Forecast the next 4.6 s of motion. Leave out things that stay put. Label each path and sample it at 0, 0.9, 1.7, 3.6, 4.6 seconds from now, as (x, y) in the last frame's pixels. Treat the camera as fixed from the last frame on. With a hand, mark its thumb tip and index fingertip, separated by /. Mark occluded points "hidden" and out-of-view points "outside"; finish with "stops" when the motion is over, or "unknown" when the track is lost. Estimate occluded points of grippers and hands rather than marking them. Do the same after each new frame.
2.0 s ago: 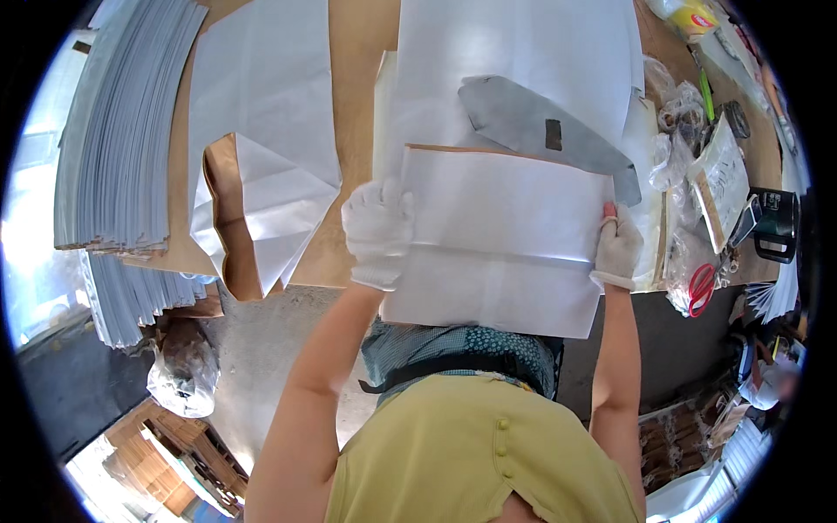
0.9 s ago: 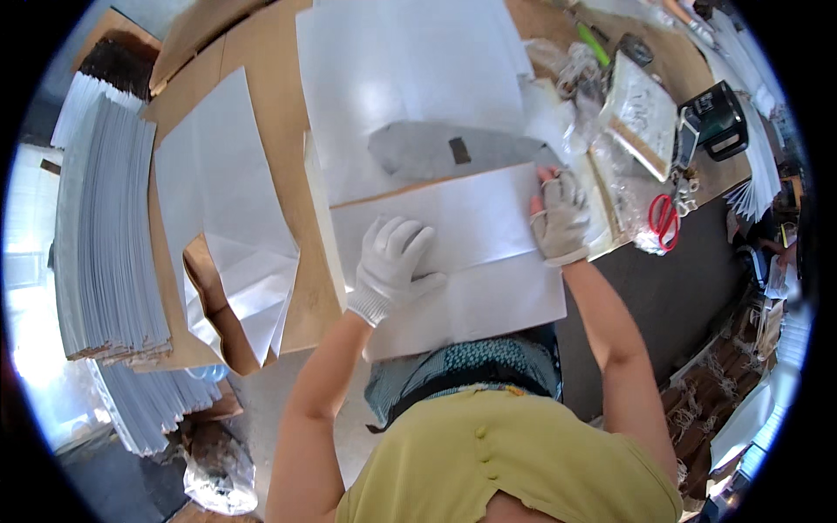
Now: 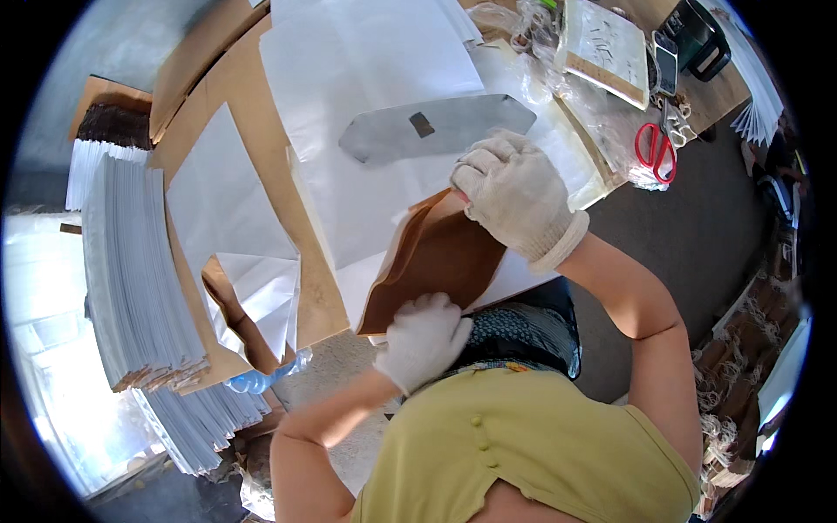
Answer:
white paper bag with brown lining: (405, 190) (419, 180) (408, 170) (405, 178) (406, 167)
left hand: (464, 327)/(449, 321) (446, 175)/(456, 182) (372, 168)/(387, 166) (385, 234)/(362, 206) (422, 231)/(387, 191)
right hand: (465, 187)/(464, 177) (506, 233)/(500, 200) (477, 230)/(480, 183) (392, 179)/(398, 175) (473, 226)/(465, 184)

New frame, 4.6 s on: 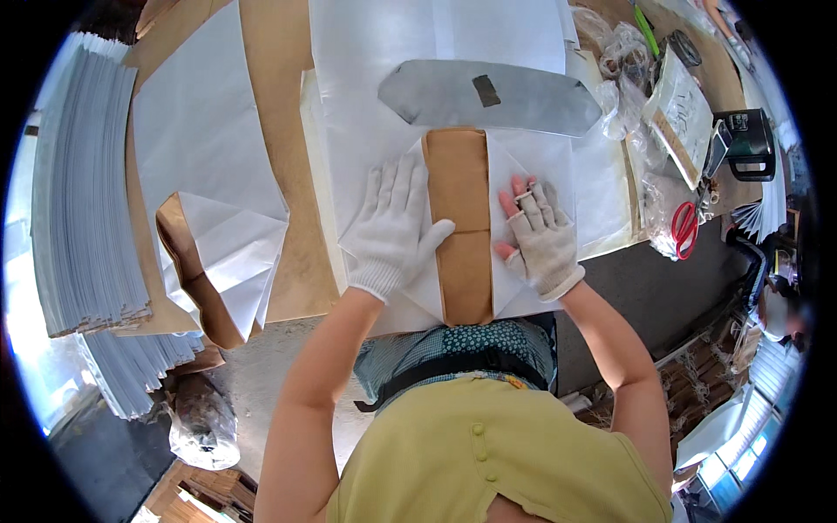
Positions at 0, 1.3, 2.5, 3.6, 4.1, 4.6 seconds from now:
grey metal folding template: (490, 95) (462, 224) (454, 228) (502, 243) (551, 221) (498, 196)
white paper bag with brown lining: (451, 144) (442, 135) (449, 151) (438, 128) (440, 131) (437, 96)
left hand: (444, 221)/(419, 163) (367, 262)/(366, 235) (407, 267)/(406, 261) (430, 232)/(434, 218) (418, 225)/(412, 199) (396, 219)/(396, 194)
right hand: (500, 231)/(508, 185) (572, 210)/(567, 194) (544, 236)/(543, 208) (526, 239)/(519, 197) (470, 218)/(460, 189) (500, 215)/(492, 186)

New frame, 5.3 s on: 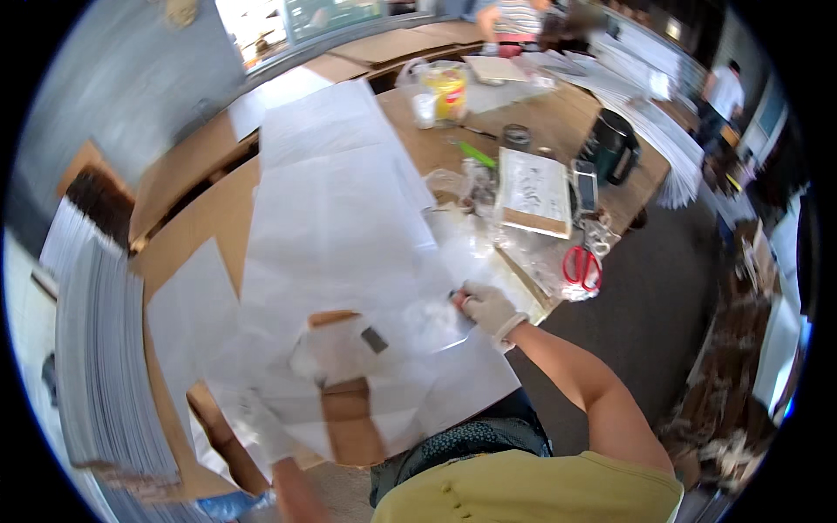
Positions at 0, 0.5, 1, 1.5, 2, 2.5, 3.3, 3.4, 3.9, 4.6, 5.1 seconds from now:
grey metal folding template: (382, 340) (394, 285) stops
white paper bag with brown lining: (343, 307) (213, 374) (226, 379) (227, 370) stops
left hand: (253, 386)/(254, 380) (167, 438)/(171, 443) (205, 430)/(183, 424) (340, 389)/(339, 402) (335, 375)/(328, 381) (378, 355)/(364, 347) (367, 342)/(367, 320) (373, 359)/(376, 334) (428, 412)/(419, 410) (430, 340)/(438, 339) (423, 325)/(410, 329)
right hand: (462, 304)/(461, 299) (495, 302)/(492, 276) (540, 384)/(514, 364) (510, 280)/(509, 281) (473, 291)/(480, 295) (411, 327)/(403, 302) (458, 290)/(456, 274) (445, 309)/(443, 301) (465, 318)/(459, 311) (476, 362)/(469, 335) (463, 404)/(448, 383)

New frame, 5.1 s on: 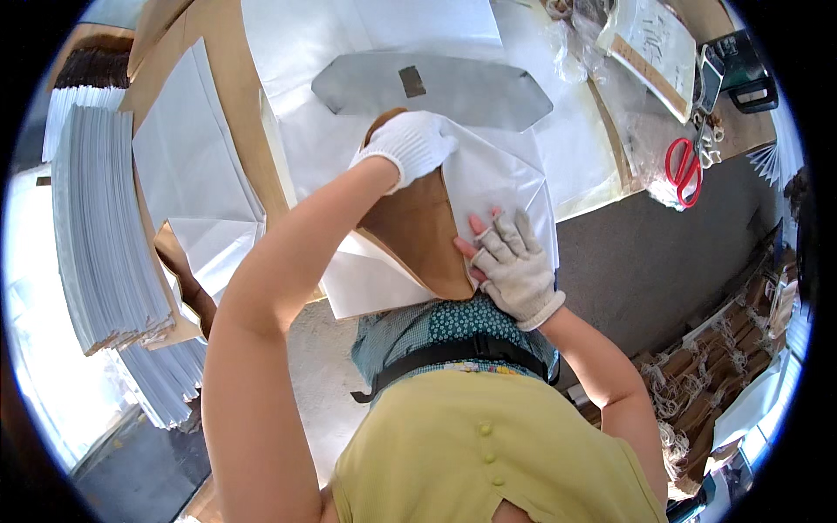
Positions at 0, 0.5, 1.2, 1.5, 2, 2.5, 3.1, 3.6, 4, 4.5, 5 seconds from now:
grey metal folding template: (430, 89) (430, 89) (430, 89) (430, 89) (430, 89) (430, 89) (441, 62) (445, 203) (428, 207) (427, 205) (415, 183)
white paper bag with brown lining: (412, 137) (371, 129) (362, 142) (350, 145) (361, 135) (376, 130) (361, 111) (357, 142) (357, 142) (394, 138) (401, 141)
left hand: (453, 141)/(434, 143) (332, 198)/(334, 162) (312, 196)/(344, 169) (352, 198)/(337, 166) (387, 198)/(349, 161) (422, 195)/(378, 151) (390, 232)/(350, 195) (358, 253)/(351, 230) (346, 257)/(340, 247) (389, 256)/(388, 249) (382, 220)/(357, 176)
right hand: (481, 261)/(469, 230) (448, 190)/(450, 134) (359, 215)/(365, 195) (408, 199)/(389, 177) (458, 299)/(434, 287) (467, 193)/(456, 141) (548, 84)/(551, 70) (556, 170)/(551, 153) (529, 175)/(536, 155) (520, 194)/(512, 156) (506, 209)/(496, 164)

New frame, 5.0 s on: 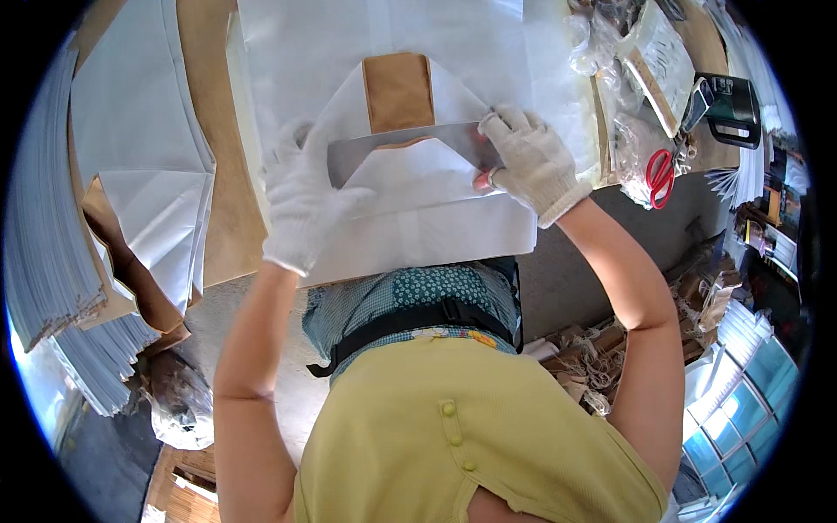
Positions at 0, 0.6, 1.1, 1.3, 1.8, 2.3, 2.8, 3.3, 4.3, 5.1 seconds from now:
grey metal folding template: (392, 140) (466, 176) (492, 150) (492, 150) (404, 139) (427, 93) (439, 37) stops
white paper bag with brown lining: (392, 92) (398, 45) (394, 11) (374, 7) outside (336, 60) (138, 153) (131, 150) stops
white paper bag with brown lining: hidden hidden hidden hidden hidden hidden (390, 72) (403, 88) (397, 75) (383, 78)
left hand: (350, 178)/(328, 125) (348, 163)/(359, 145) (360, 185)/(356, 159) (364, 165)/(352, 133) (281, 196)/(276, 169) (223, 175)/(226, 164) (89, 266)/(99, 263) (246, 234)/(252, 214) (287, 131)/(274, 135) (350, 127)/(325, 99)
right hand: (485, 179)/(483, 132) (468, 176)/(465, 127) (409, 158)/(398, 127) (399, 143)/(394, 114) (488, 140)/(483, 107) (533, 96)/(537, 86) (563, 115)/(572, 85) (546, 245)/(540, 223) (525, 88)/(528, 101) (441, 104)/(443, 61)

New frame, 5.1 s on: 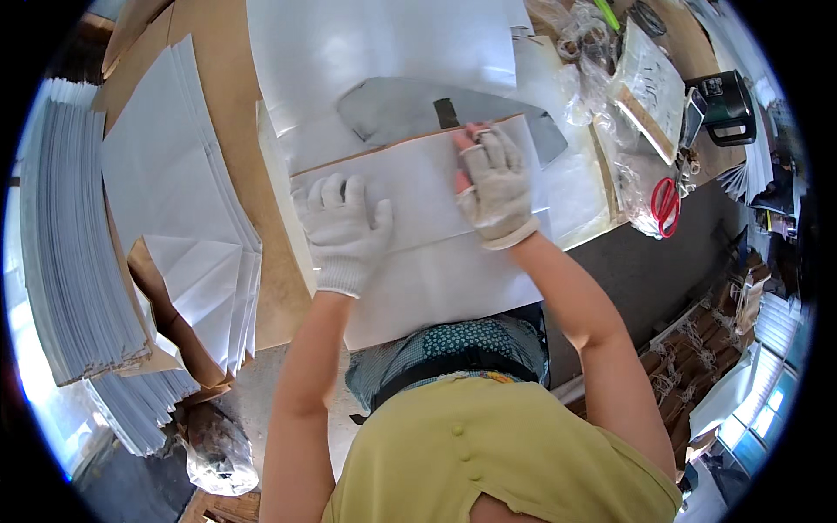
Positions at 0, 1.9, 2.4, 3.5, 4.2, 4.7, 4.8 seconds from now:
white paper bag with brown lining: (405, 150) (413, 172) (410, 181) (419, 170) (428, 176) (423, 167) (421, 156)
left hand: (382, 204)/(357, 180) (476, 245)/(467, 221) (492, 268)/(489, 255) (321, 289)/(338, 275) (320, 281)/(330, 268) (329, 287)/(329, 268) (328, 267)/(323, 258)
right hand: (460, 177)/(458, 138) (521, 236)/(517, 208) (533, 211)/(524, 201) (543, 255)/(520, 243) (582, 270)/(550, 219) (552, 233)/(542, 208) (563, 186)/(554, 180)

